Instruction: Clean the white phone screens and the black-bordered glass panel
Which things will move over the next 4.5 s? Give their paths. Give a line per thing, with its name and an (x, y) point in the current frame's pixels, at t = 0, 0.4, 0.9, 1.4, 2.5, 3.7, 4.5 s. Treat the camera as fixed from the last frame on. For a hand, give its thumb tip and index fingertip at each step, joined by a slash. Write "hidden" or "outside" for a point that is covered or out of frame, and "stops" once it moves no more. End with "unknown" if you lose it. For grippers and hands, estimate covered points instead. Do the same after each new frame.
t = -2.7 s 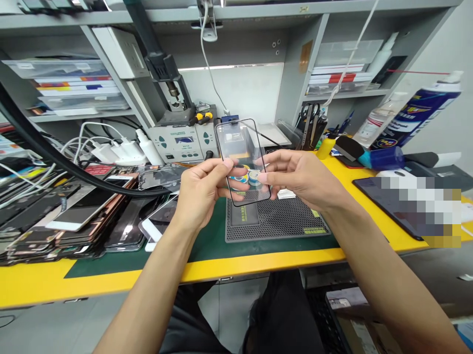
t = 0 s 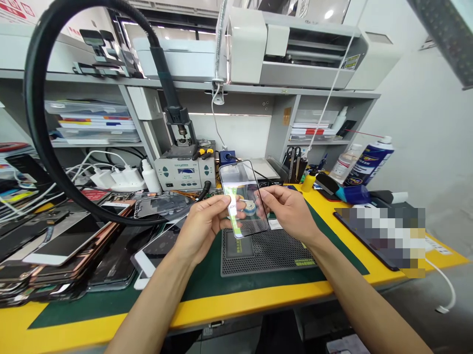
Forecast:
left hand: (233, 198)/(238, 202) (235, 197)/(241, 198) (235, 196)/(240, 193) (234, 197)/(242, 195) (236, 201)/(244, 197) (238, 199)/(247, 194) (235, 199)/(242, 185)
right hand: (259, 191)/(257, 200) (260, 197)/(256, 197) (253, 201)/(256, 203) (255, 199)/(257, 202) (259, 195)/(261, 200) stops

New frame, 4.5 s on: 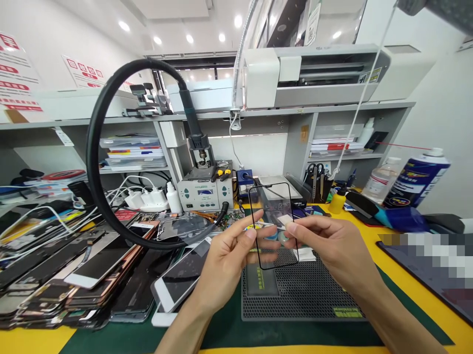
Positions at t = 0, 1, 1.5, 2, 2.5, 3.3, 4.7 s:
black-bordered glass panel: (273, 225) (210, 207) (221, 206) (247, 209) (278, 211) (278, 216) (281, 221)
left hand: (256, 228)/(263, 212) (200, 208)/(199, 202) (206, 208)/(209, 202) (238, 209)/(240, 203) (270, 215)/(272, 210) (266, 219)/(273, 216) (268, 221)/(275, 217)
right hand: (286, 225)/(284, 230) (238, 160)/(241, 158) (235, 166)/(238, 162) (277, 185)/(278, 193) (297, 217)/(294, 220) (288, 223)/(294, 227) (294, 227)/(298, 234)

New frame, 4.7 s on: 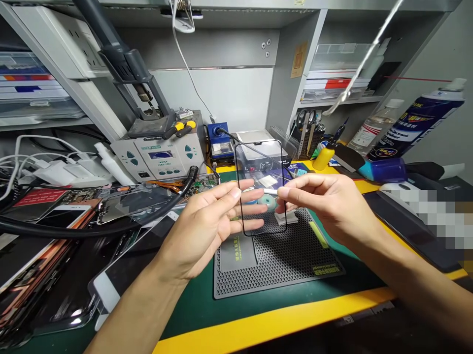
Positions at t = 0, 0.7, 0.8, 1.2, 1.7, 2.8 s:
left hand: (244, 190)/(254, 183) (245, 192)/(255, 183) (246, 192)/(255, 183) (245, 193)/(255, 183) (245, 191)/(255, 182) (239, 184)/(243, 168)

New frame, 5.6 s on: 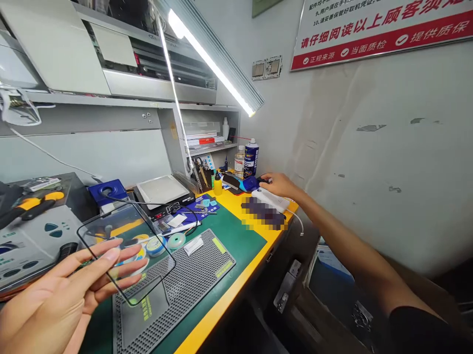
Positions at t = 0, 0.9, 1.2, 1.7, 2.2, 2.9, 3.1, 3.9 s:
black-bordered glass panel: (127, 253) (95, 250) (86, 251) (92, 251) (94, 254) stops
blue adhesive film roll: (253, 183) (248, 172) (227, 173) (210, 195) (211, 196) (220, 184) stops
left hand: (131, 250)/(120, 244) (99, 253)/(91, 245) (88, 253)/(79, 246) (90, 251)/(84, 248) (92, 250)/(90, 244) (89, 251)/(89, 245) (90, 252)/(90, 245) (94, 251)/(91, 247)
right hand: (262, 184)/(260, 180) (244, 177)/(243, 164) (224, 174)/(226, 162) (205, 195)/(209, 189) (208, 199)/(210, 192) (218, 183)/(222, 182) (214, 186)/(220, 182) (219, 185)/(221, 187)

